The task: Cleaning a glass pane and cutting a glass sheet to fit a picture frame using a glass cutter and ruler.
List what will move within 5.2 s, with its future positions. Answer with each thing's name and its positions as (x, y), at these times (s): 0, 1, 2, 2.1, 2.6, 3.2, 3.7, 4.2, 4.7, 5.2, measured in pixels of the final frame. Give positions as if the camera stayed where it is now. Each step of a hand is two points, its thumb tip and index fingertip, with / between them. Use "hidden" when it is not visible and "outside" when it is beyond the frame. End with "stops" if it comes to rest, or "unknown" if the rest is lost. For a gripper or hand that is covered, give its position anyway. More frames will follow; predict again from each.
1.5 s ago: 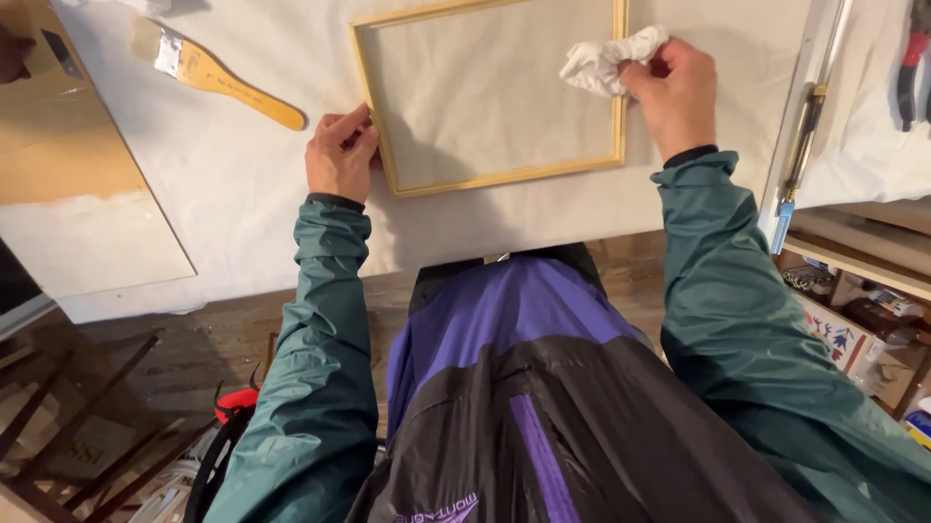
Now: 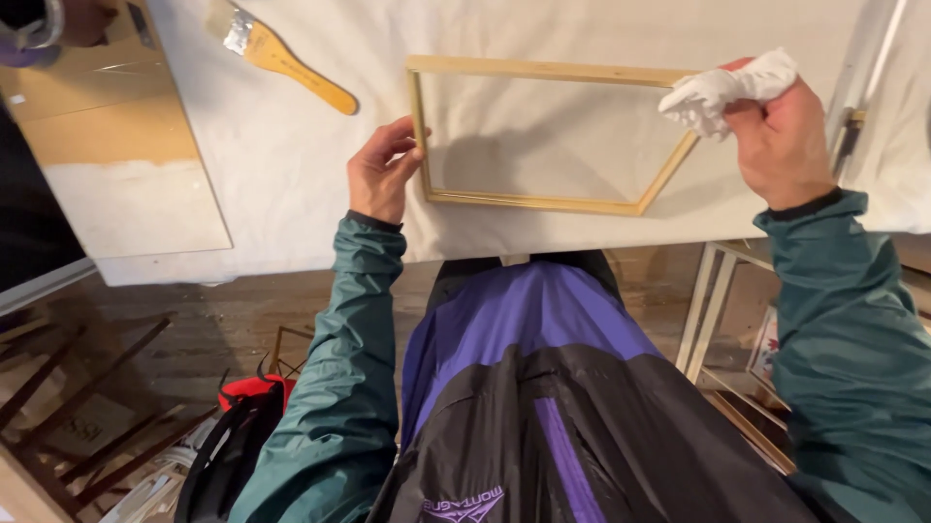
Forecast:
light wooden picture frame: (545, 141) (557, 155) (551, 114) (552, 116) (538, 116) (527, 104) (553, 104) (549, 111) (570, 112) (570, 112)
clear glass pane: (545, 142) (553, 157) (550, 114) (551, 116) (535, 118) (522, 105) (546, 107) (544, 107) (566, 92) (566, 90)
crumpled white paper towel: (723, 93) (752, 133) (715, 52) (709, 53) (691, 44) (637, 99) (636, 103) (686, 96) (739, 90) (694, 147)
left hand: (425, 151)/(419, 120) (406, 163)/(402, 130) (431, 72)/(425, 52) (432, 80)/(427, 61) (667, 217)/(664, 208) (651, 198)/(644, 190) (658, 190)/(678, 158) (667, 134)/(661, 126) (677, 131)/(660, 130) (695, 125)/(699, 113)
right hand: (727, 96)/(718, 95) (737, 130)/(756, 101) (720, 59)/(712, 47) (717, 60)/(710, 48) (710, 43)/(695, 35) (674, 89)/(658, 75) (666, 105)/(644, 113) (667, 111)/(642, 100) (735, 95)/(743, 80) (707, 128)/(689, 103)

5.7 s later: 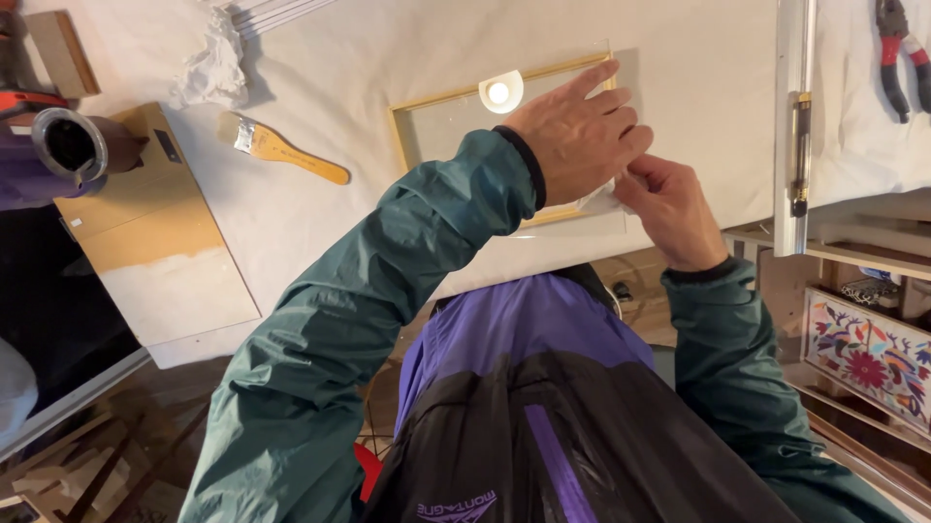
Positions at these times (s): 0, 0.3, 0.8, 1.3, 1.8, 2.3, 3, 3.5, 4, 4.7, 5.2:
light wooden picture frame: (506, 145) (506, 145) (506, 145) (486, 167) outside outside outside hidden hidden hidden hidden
clear glass pane: (503, 134) (525, 151) (665, 126) (708, 118) (895, 93) outside (537, 116) (374, 447) outside outside outside
crumpled white paper towel: (601, 195) (608, 176) (802, 170) (783, 240) (902, 240) (914, 283) (624, 128) (394, 415) outside outside outside
left hand: (621, 143)/(626, 130) (490, 110)/(506, 63) (403, 234)/(384, 218) (419, 238)/(411, 222) (423, 45)/(418, 34) outside (442, 363)/(445, 359) (520, 517)/(523, 518) outside outside outside
right hand: (617, 174)/(608, 176) (618, 162)/(615, 170) (839, 174)/(823, 158) (827, 234)/(809, 211) (921, 236)/(903, 243) (930, 293)/(920, 282) (641, 118)/(629, 119) (372, 396)/(375, 409) (330, 521)/outside outside outside

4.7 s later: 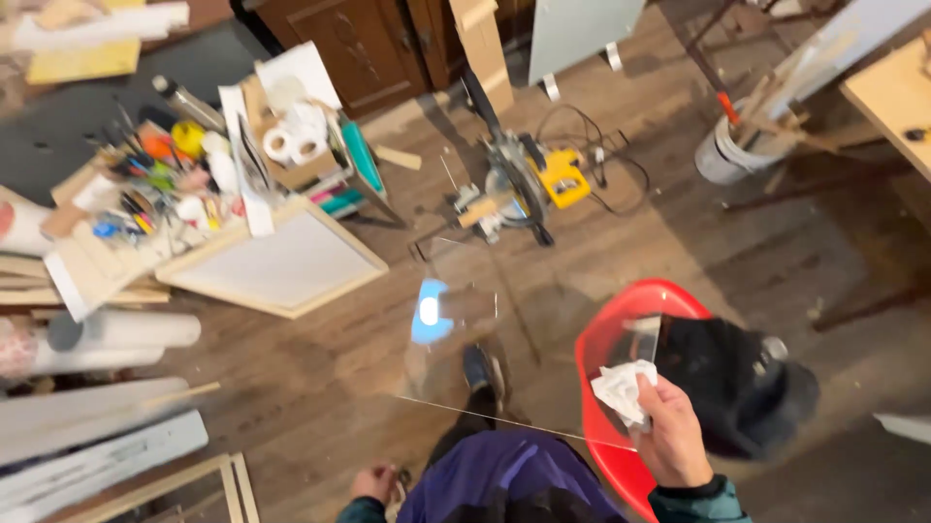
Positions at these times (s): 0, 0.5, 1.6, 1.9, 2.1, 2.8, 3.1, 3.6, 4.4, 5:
light wooden picture frame: hidden hidden hidden hidden (344, 12) (651, 381) (657, 404) (687, 464) outside outside
clear glass pane: (527, 349) (473, 337) (561, 479) (560, 478) (570, 488) (659, 443) (666, 450) (690, 492) outside outside
crumpled white paper towel: (624, 392) (555, 368) outside outside outside outside outside outside outside outside
left hand: (395, 460)/(393, 467) (332, 378)/(329, 375) unknown
right hand: (641, 379)/(614, 374) (574, 357)/(552, 352) outside/(585, 520) outside/(590, 522) outside outside outside outside outside outside

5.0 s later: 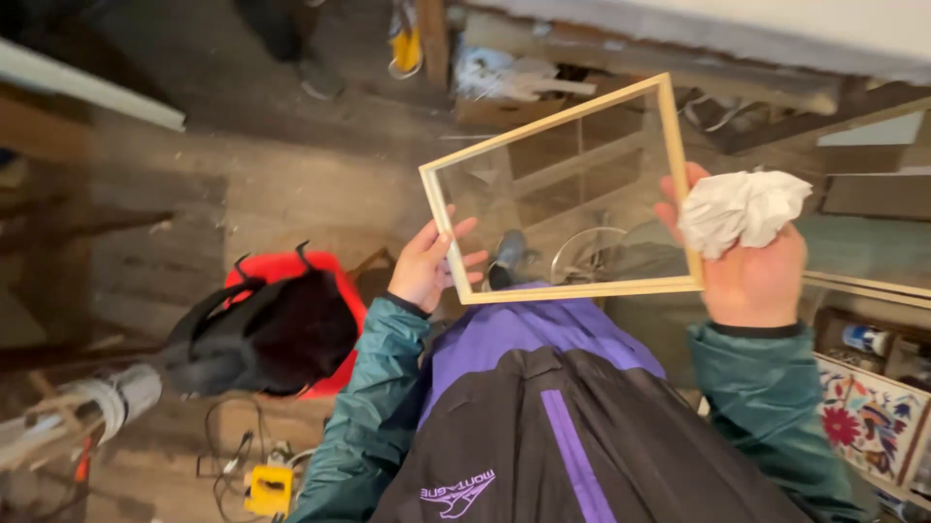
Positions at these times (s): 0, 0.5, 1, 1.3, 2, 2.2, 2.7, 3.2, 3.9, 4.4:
light wooden picture frame: (564, 203) (702, 75) outside outside outside outside outside outside outside outside
clear glass pane: (564, 203) (701, 80) outside outside outside outside outside outside outside outside
crumpled white paper towel: (740, 209) (889, 83) outside outside outside outside outside outside outside outside
left hand: (446, 232)/(452, 207) (561, 95)/(560, 76) outside outside outside outside outside outside outside outside
right hand: (770, 191)/(719, 177) outside/(898, 55) outside outside outside outside outside outside outside outside

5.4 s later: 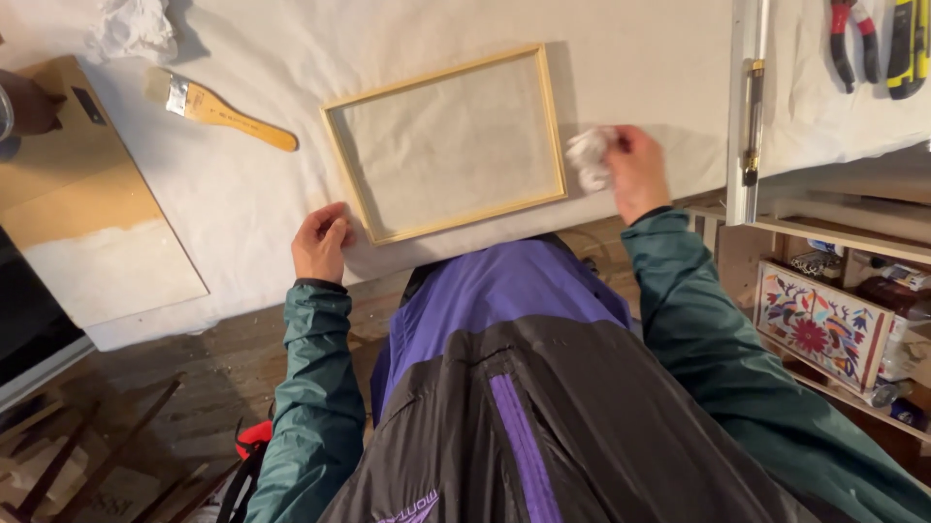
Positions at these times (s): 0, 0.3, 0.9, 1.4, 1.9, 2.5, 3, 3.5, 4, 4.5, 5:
light wooden picture frame: (447, 142) (447, 142) (444, 145) (448, 146) (452, 154) (456, 148) (458, 144) (461, 136) (449, 140) (389, 165) (375, 176)
clear glass pane: (447, 142) (447, 142) (444, 145) (449, 145) (454, 154) (457, 147) (458, 144) (460, 135) (454, 135) (413, 149) (413, 152)
crumpled white paper towel: (591, 157) (612, 165) (559, 199) (561, 203) (605, 228) (541, 209) (547, 207) (543, 209) (538, 221) (517, 193) (488, 157)
left hand: (340, 219)/(341, 206) (340, 220)/(341, 206) (365, 236)/(355, 209) (368, 234)/(356, 209) (365, 229)/(356, 202) (367, 228)/(360, 202) (363, 228)/(359, 206) (366, 228)/(370, 208) (366, 195)/(355, 164) (512, 290)/(525, 263) (499, 282)/(521, 257)
right hand: (597, 140)/(596, 137) (625, 143)/(619, 141) (556, 182)/(568, 172) (559, 183)/(568, 175) (609, 203)/(610, 206) (564, 202)/(554, 189) (560, 206)/(564, 187) (550, 220)/(567, 193) (541, 239)/(565, 207) (526, 243)/(538, 206) (526, 135)/(507, 124)

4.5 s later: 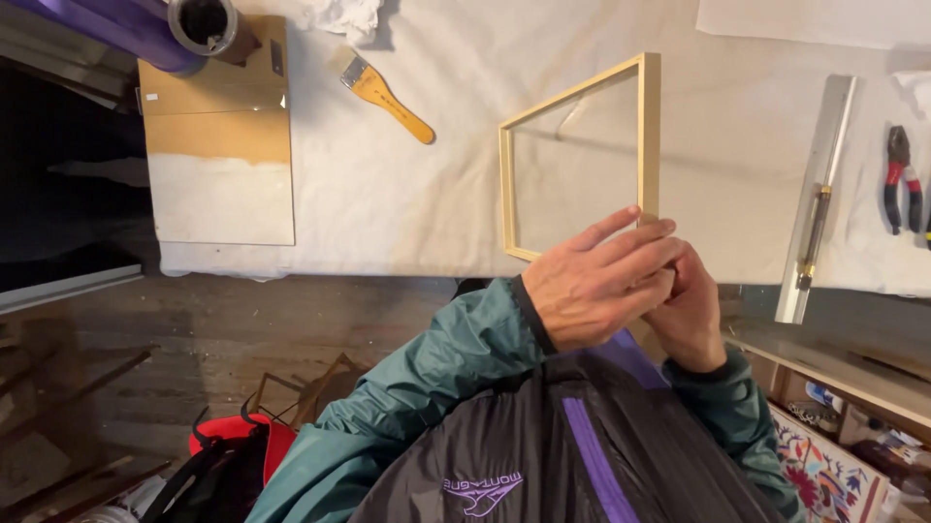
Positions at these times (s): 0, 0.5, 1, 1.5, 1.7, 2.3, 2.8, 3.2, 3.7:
light wooden picture frame: (576, 174) (586, 172) (594, 160) (607, 157) (607, 154) (626, 171) (658, 172) (670, 177) (670, 177)
clear glass pane: (573, 174) (585, 173) (592, 162) (592, 160) (589, 157) (598, 164) (583, 170) (613, 167) (640, 175)
crumpled white paper towel: (639, 234) (638, 194) (647, 179) (639, 181) (647, 201) (677, 275) (725, 261) (699, 247) (756, 194)
left hand: (643, 301)/(665, 279) (635, 291)/(667, 272) (627, 282)/(669, 262) (627, 278)/(651, 248) (625, 277)/(640, 247) (618, 292)/(642, 223) (597, 304)/(617, 229) (636, 300)/(660, 234) (675, 303)/(715, 239)
right hand: (631, 280)/(647, 252) (684, 182)/(658, 174) (661, 164)/(659, 178) (652, 160)/(649, 171) (654, 200)/(649, 197) (634, 284)/(658, 252) (716, 272)/(727, 246) (763, 238)/(751, 235) (795, 212)/(810, 181)

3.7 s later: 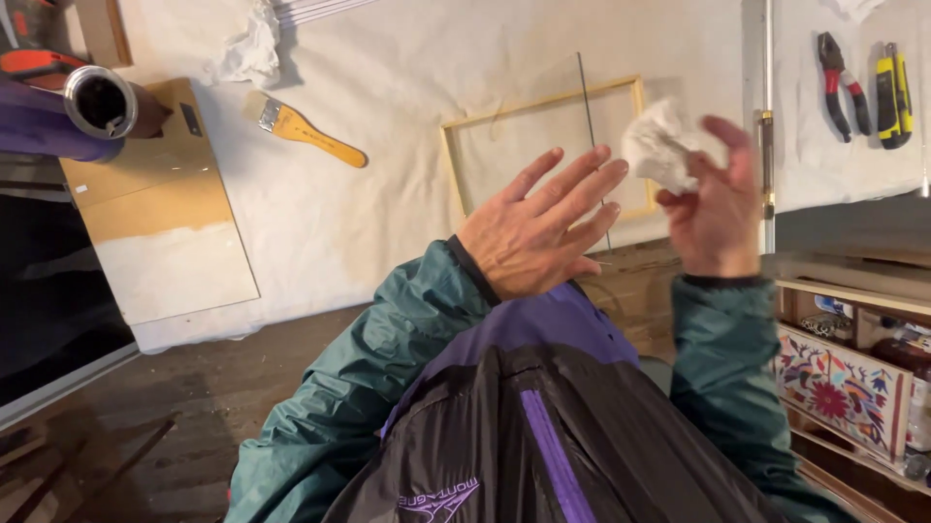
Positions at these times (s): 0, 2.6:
clear glass pane: (527, 157) (792, 132)
crumpled white paper towel: (659, 145) (788, 246)
right hand: (698, 156)/(707, 122) (799, 266)/(787, 262)

